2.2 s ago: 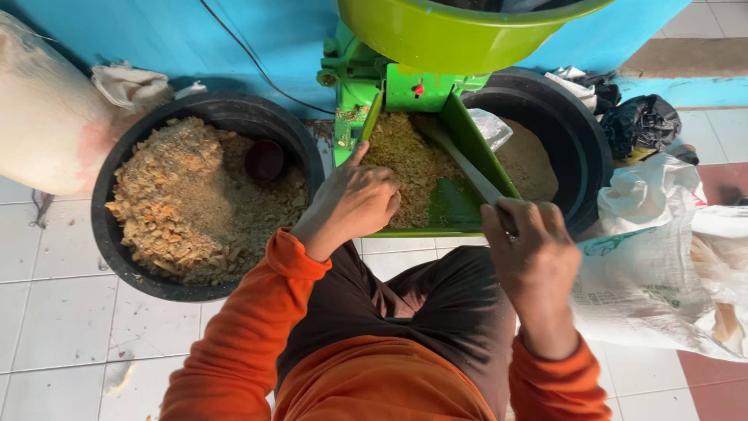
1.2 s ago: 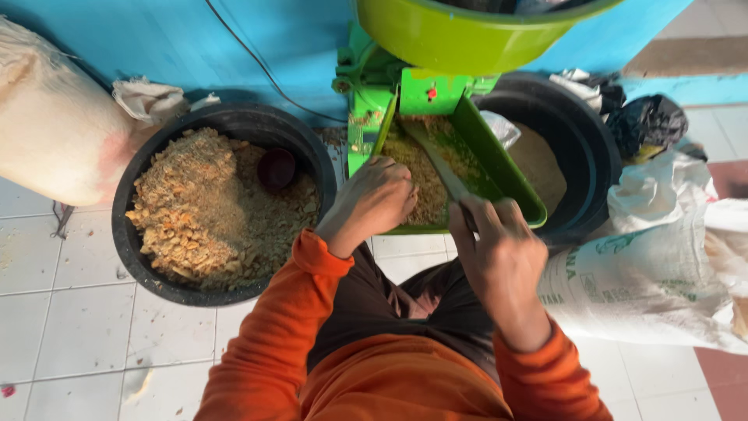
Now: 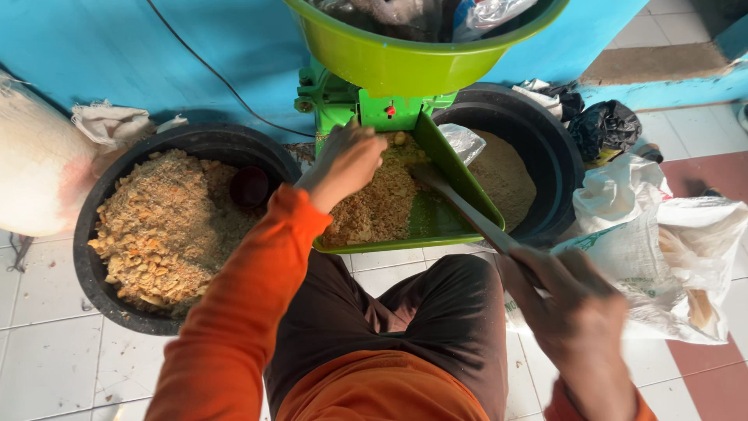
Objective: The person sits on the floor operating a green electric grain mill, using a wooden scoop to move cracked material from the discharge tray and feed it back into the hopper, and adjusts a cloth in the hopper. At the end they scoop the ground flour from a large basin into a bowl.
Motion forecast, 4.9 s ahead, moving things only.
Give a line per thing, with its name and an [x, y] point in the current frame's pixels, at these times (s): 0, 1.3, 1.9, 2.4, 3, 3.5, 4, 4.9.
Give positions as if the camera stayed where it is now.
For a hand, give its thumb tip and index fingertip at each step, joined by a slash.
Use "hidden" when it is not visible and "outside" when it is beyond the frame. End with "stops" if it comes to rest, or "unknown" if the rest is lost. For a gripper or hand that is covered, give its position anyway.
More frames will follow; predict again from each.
long wooden spatula: [477, 220] [485, 219] [435, 174] [422, 177] [437, 184] [420, 185] [434, 176] [446, 185]
left hand: [377, 157]/[372, 157] [376, 207]/[372, 201] [377, 205]/[374, 200] [378, 203]/[372, 199] [380, 203]/[372, 202] [383, 204]/[371, 206] [383, 203]/[370, 210] [379, 204]/[365, 217]
right hand: [507, 267]/[519, 254] [540, 271]/[548, 256] [448, 200]/[457, 190] [436, 197]/[445, 194] [451, 207]/[459, 201] [434, 206]/[441, 198] [450, 201]/[458, 193] [465, 209]/[473, 207]

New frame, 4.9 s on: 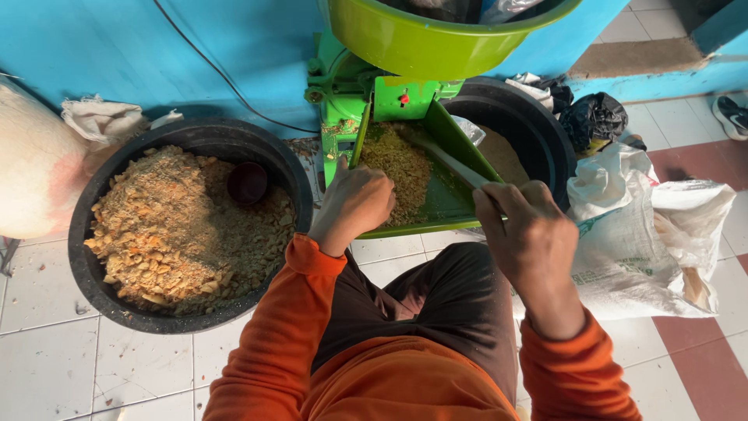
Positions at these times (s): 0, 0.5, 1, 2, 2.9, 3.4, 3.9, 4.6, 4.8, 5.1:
long wooden spatula: [460, 171] [465, 172] [461, 161] [465, 173] [472, 187] [455, 180] [437, 167] [424, 163] [455, 171] [464, 168]
left hand: [387, 194]/[374, 207] [388, 196]/[380, 198] [381, 193]/[390, 191] [372, 194]/[375, 194] [357, 176]/[353, 180] [372, 191]/[371, 185] [371, 193]/[369, 186] [372, 194]/[371, 183] [373, 192]/[371, 178] [363, 183]/[366, 175]
right hand: [480, 194]/[487, 191] [492, 198]/[501, 192] [492, 180]/[502, 181] [479, 195]/[489, 194] [500, 207]/[507, 203] [466, 192]/[475, 193] [448, 188]/[455, 187] [433, 188]/[441, 180] [475, 194]/[479, 188] [483, 196]/[488, 187]

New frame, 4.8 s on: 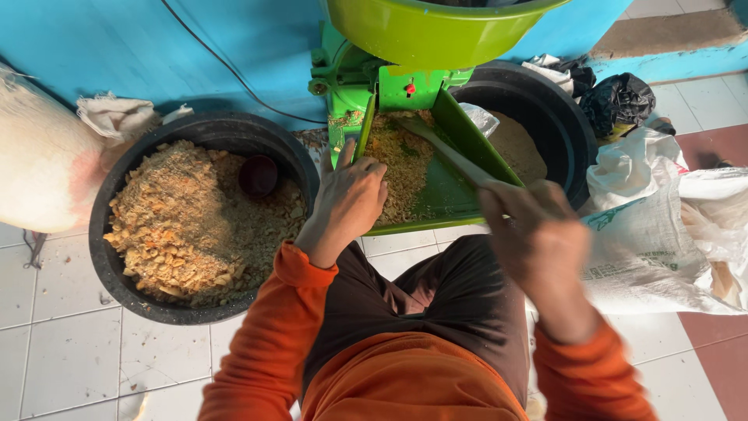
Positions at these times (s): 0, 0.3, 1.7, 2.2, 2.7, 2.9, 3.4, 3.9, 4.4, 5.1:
long wooden spatula: [463, 164] [474, 159] [440, 169] [492, 171] [529, 186] [490, 154] [373, 101] [368, 89] [372, 89] [371, 126]
left hand: [381, 185]/[379, 171] [371, 175]/[374, 167] [388, 184]/[389, 171] [384, 216]/[385, 214] [473, 202]/[493, 153] [479, 167]/[482, 155] [396, 116]/[393, 105] [391, 104]/[388, 93] [393, 103]/[391, 94] [394, 144]/[394, 134]
right hand: [484, 188]/[489, 181] [494, 189]/[498, 179] [451, 194]/[460, 195] [552, 202]/[562, 199] [599, 200]/[611, 188] [580, 172]/[595, 130] [453, 187]/[450, 216] [386, 190]/[370, 186] [408, 185]/[391, 174] [411, 195]/[422, 189]

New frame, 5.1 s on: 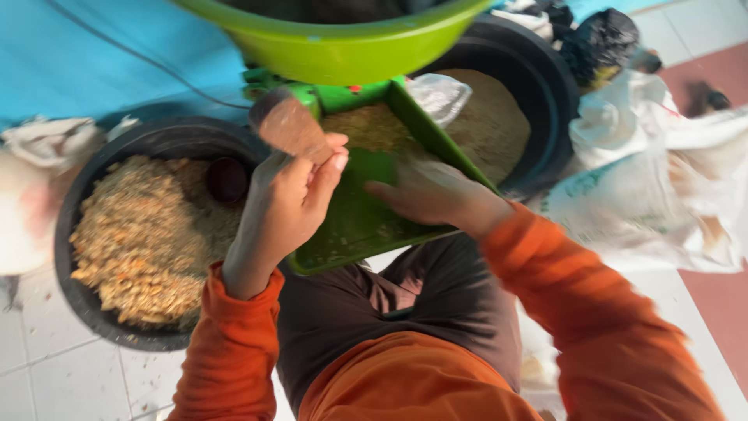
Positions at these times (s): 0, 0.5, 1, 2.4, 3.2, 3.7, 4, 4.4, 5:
long wooden spatula: [311, 143] [337, 171] [362, 157] [478, 201] [472, 213] [452, 196] [440, 172] [422, 157] [426, 160]
left hand: [341, 160]/[340, 146] [363, 171]/[362, 162] [359, 166]/[355, 153] [359, 190]/[330, 147] [344, 202]/[350, 184] [340, 189]/[343, 177] [347, 196]/[344, 190] [350, 194]/[348, 184] [355, 192]/[351, 184]
right hand: [380, 194]/[392, 183] [389, 171]/[394, 166] [369, 196]/[362, 158] [529, 231]/[569, 230] [453, 250]/[511, 236] [468, 223]/[496, 222] [466, 196]/[494, 196] [451, 190]/[474, 190] [462, 191]/[479, 191]

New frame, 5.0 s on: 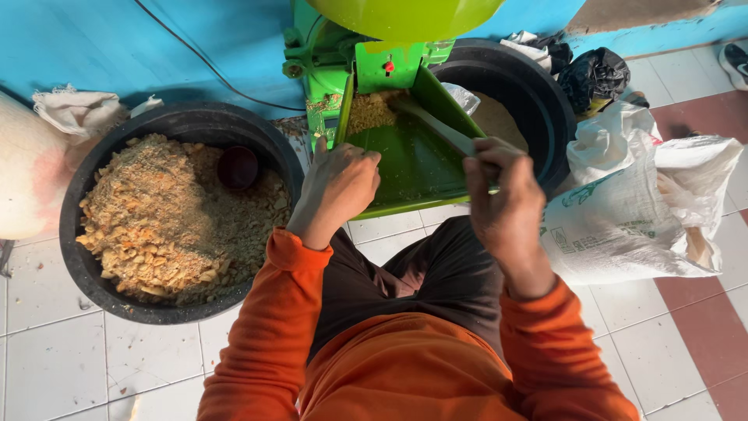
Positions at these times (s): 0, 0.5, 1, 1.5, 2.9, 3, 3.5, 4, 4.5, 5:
long wooden spatula: [449, 133] [455, 152] [408, 164] [451, 143] [439, 132] [446, 139] [440, 140] [430, 131] [451, 126] [422, 131]
right hand: [478, 165]/[495, 163] [494, 181]/[515, 177] [430, 200]/[448, 195] [487, 167]/[502, 162] [470, 163]/[485, 156] [476, 166]/[494, 160] [465, 163]/[483, 156] [460, 165]/[472, 159] [482, 150]/[494, 145] [448, 163]/[461, 158]

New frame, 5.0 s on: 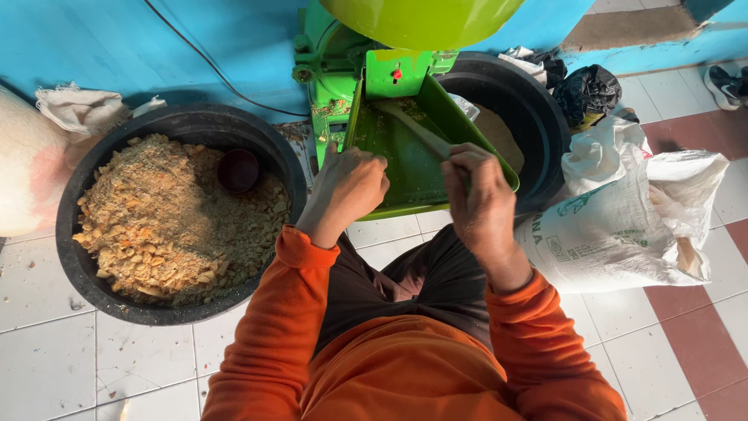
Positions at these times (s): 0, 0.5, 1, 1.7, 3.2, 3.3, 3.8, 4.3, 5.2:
long wooden spatula: [428, 137] [453, 141] [429, 145] [452, 142] [439, 139] [450, 139] [479, 148] [486, 171] [464, 160]
left hand: [381, 178]/[375, 176] [381, 177]/[375, 175] [382, 180]/[379, 176] [382, 179]/[376, 177] [376, 176]/[375, 174] [376, 174]/[375, 170] [364, 167]/[371, 150] [345, 162]/[341, 155] [338, 162]/[338, 159]
right hand: [452, 169]/[466, 163] [480, 167]/[493, 164] [454, 174]/[468, 171] [486, 172]/[497, 167] [466, 172]/[478, 166] [482, 167]/[496, 162] [541, 184]/[544, 182] [493, 203]/[516, 196] [455, 194]/[481, 185]

